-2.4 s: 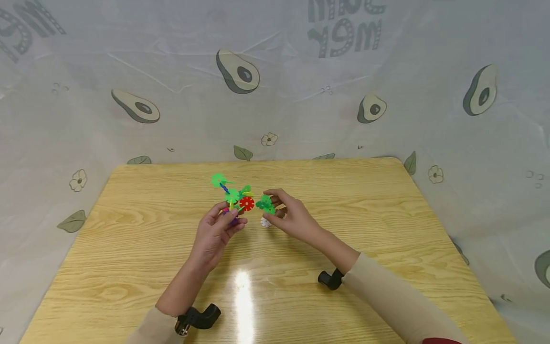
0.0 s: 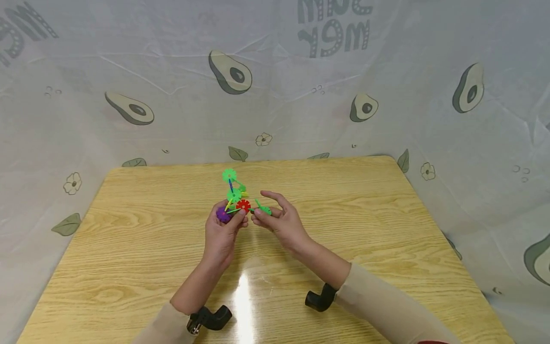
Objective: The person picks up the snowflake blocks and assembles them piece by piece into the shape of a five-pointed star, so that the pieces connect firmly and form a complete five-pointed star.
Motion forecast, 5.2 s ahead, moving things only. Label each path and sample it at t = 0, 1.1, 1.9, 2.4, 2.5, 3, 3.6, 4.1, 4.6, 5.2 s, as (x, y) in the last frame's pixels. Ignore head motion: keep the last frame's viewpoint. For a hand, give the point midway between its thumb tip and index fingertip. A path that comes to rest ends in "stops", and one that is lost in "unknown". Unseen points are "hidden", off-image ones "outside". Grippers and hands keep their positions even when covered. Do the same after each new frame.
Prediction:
green snowflake block cluster: (264, 208) (250, 218) (250, 218) (251, 218) (253, 219) (251, 221) (246, 224) stops
brown snowflake block: hidden hidden hidden hidden hidden (275, 212) (275, 212) (275, 212) (276, 213) (265, 206)
left hand: (245, 206) (233, 206) (238, 206) (254, 209) (255, 209) (255, 210) (249, 212) (244, 209) stops
right hand: (264, 202) (257, 212) (258, 212) (257, 213) (257, 215) (271, 207) (286, 214) (279, 213) (280, 214) (266, 209)

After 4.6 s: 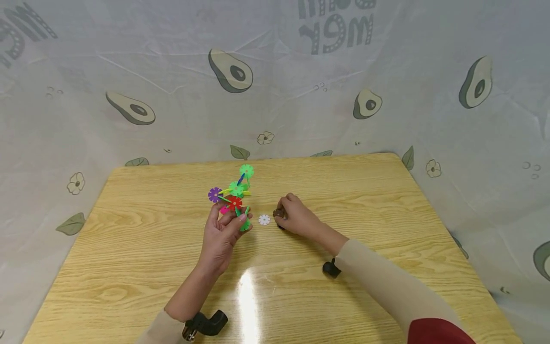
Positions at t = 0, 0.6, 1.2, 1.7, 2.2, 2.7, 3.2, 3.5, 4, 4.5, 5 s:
multicolored snowflake block assembly: (235, 195) (239, 198) (242, 199) (242, 199) (243, 199) (243, 199) (243, 200) (243, 201) (244, 202) (241, 198) (215, 194)
green snowflake block cluster: (245, 223) (246, 226) (247, 228) (247, 229) (248, 229) (249, 229) (248, 230) (248, 231) (248, 230) (245, 226) (223, 222)
brown snowflake block: (278, 212) (266, 206) (260, 207) (259, 208) (259, 209) (258, 210) (259, 211) (260, 212) (260, 212) (256, 209) (232, 202)
left hand: (244, 207) (247, 208) (247, 208) (247, 209) (248, 210) (248, 210) (248, 212) (249, 211) (248, 210) (244, 205) (222, 203)
right hand: (282, 213) (267, 209) (263, 209) (261, 209) (262, 210) (261, 211) (260, 213) (261, 215) (261, 214) (258, 212) (264, 199)

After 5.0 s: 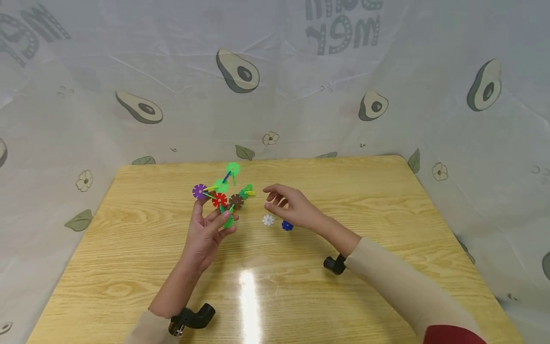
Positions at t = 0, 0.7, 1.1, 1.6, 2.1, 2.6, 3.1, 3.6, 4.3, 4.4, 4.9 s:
multicolored snowflake block assembly: (220, 193) (214, 195) (213, 197) (214, 197) (215, 197) (222, 198) (228, 200) (233, 201) (239, 202) stops
green snowflake block cluster: (228, 221) (224, 222) (222, 223) (223, 222) (224, 223) (229, 224) (233, 226) (239, 228) stops
brown snowflake block: (236, 201) (231, 202) (229, 204) (230, 205) (231, 206) (238, 207) (244, 209) (248, 211) (252, 212) stops
green, yellow and teal snowflake block cluster: (247, 192) (247, 192) (244, 190) (243, 189) (250, 188) (261, 195) (259, 207) (262, 212) (272, 209) stops
left hand: (227, 202) (221, 204) (220, 205) (221, 206) (223, 200) (230, 202) (235, 204) (240, 206) (246, 207) stops
right hand: (269, 199) (251, 195) (250, 187) (246, 184) (253, 186) (265, 196) (264, 206) (267, 203) (271, 204) stops

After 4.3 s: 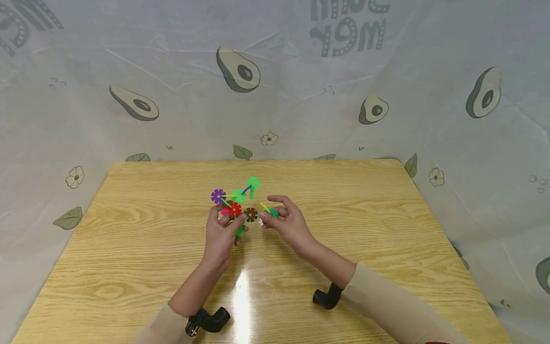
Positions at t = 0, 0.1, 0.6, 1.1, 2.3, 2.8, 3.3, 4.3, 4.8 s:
green snowflake block cluster: (241, 230) (241, 230) (240, 229) (237, 230) (229, 226) (223, 216) (223, 215) (218, 212) (212, 211)
brown snowflake block: (250, 214) (250, 214) (251, 213) (248, 214) (245, 217) (243, 210) (243, 209) (238, 207) (232, 206)
green, yellow and teal snowflake block cluster: (271, 212) (271, 212) (271, 212) (268, 214) (263, 222) (260, 221) (260, 221) (255, 221) (249, 219)
right hand: (269, 206) (270, 205) (269, 206) (267, 208) (265, 216) (263, 217) (262, 217) (256, 218) (289, 226)

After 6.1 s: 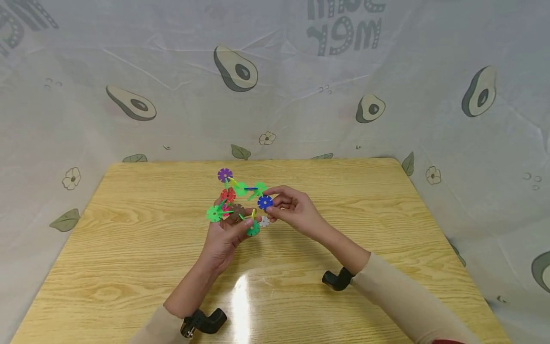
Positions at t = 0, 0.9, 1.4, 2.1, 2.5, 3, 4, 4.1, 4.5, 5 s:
multicolored snowflake block assembly: (234, 199) (236, 199) (237, 201) (217, 198) (185, 198) (175, 202) (196, 200) (200, 199) (218, 201) (235, 206)
green snowflake block cluster: (216, 213) (217, 212) (218, 213) (198, 212) (166, 214) (156, 218) (177, 215) (181, 214) (198, 214) (213, 214)
brown snowflake block: (236, 210) (238, 211) (239, 213) (220, 211) (188, 210) (178, 212) (198, 211) (202, 212) (219, 214) (234, 217)
green, yellow and teal snowflake block cluster: (253, 226) (253, 227) (253, 230) (234, 225) (205, 221) (195, 223) (214, 224) (218, 225) (233, 228) (245, 235)
blue snowflake block: (265, 203) (258, 206) (258, 209) (236, 205) (203, 202) (192, 204) (214, 204) (218, 205) (235, 210) (251, 215)
pink, blue and green snowflake block cluster: hidden (226, 209) (226, 209) (226, 209) (226, 209) (226, 209) (243, 204) (250, 204) (266, 205) (270, 209)
left hand: (246, 206) (247, 208) (248, 209) (231, 207) (204, 208) (192, 208) (208, 206) (212, 207) (228, 210) (245, 213)
right hand: (271, 203) (263, 204) (262, 209) (261, 190) (246, 204) (230, 202) (247, 198) (255, 199) (271, 200) (274, 203)

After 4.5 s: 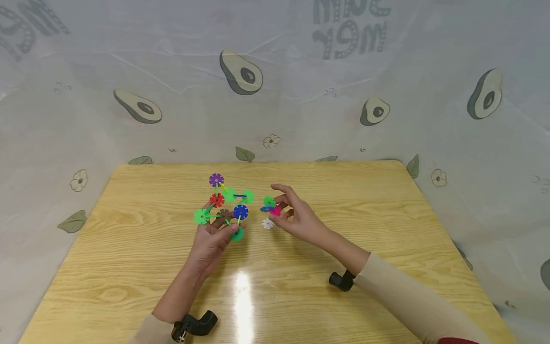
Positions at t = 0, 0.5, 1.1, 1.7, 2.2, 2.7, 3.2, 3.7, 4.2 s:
multicolored snowflake block assembly: (223, 204) (240, 208) (244, 210) (244, 209) (242, 209) (241, 210) (242, 209) (240, 203) (243, 207)
green snowflake block cluster: (203, 216) (218, 216) (222, 215) (223, 215) (220, 215) (218, 215) (218, 212) (217, 203) (222, 198)
brown snowflake block: (223, 216) (239, 219) (243, 220) (243, 220) (241, 220) (238, 220) (238, 220) (235, 212) (235, 213)
green, yellow and teal snowflake block cluster: (237, 230) (249, 237) (252, 240) (252, 240) (249, 238) (247, 239) (246, 239) (243, 233) (235, 234)
blue snowflake block: (241, 212) (255, 218) (260, 220) (259, 221) (258, 220) (256, 220) (257, 221) (254, 216) (250, 222)
pink, blue and green snowflake block cluster: (271, 207) (274, 211) (277, 213) (277, 212) (275, 211) (274, 212) (275, 214) (273, 211) (270, 223)
left hand: (232, 212) (249, 215) (252, 216) (251, 216) (251, 211) (249, 210) (252, 209) (248, 204) (247, 205)
right hand: (276, 202) (278, 206) (279, 207) (281, 206) (276, 210) (274, 212) (273, 214) (271, 207) (269, 222)

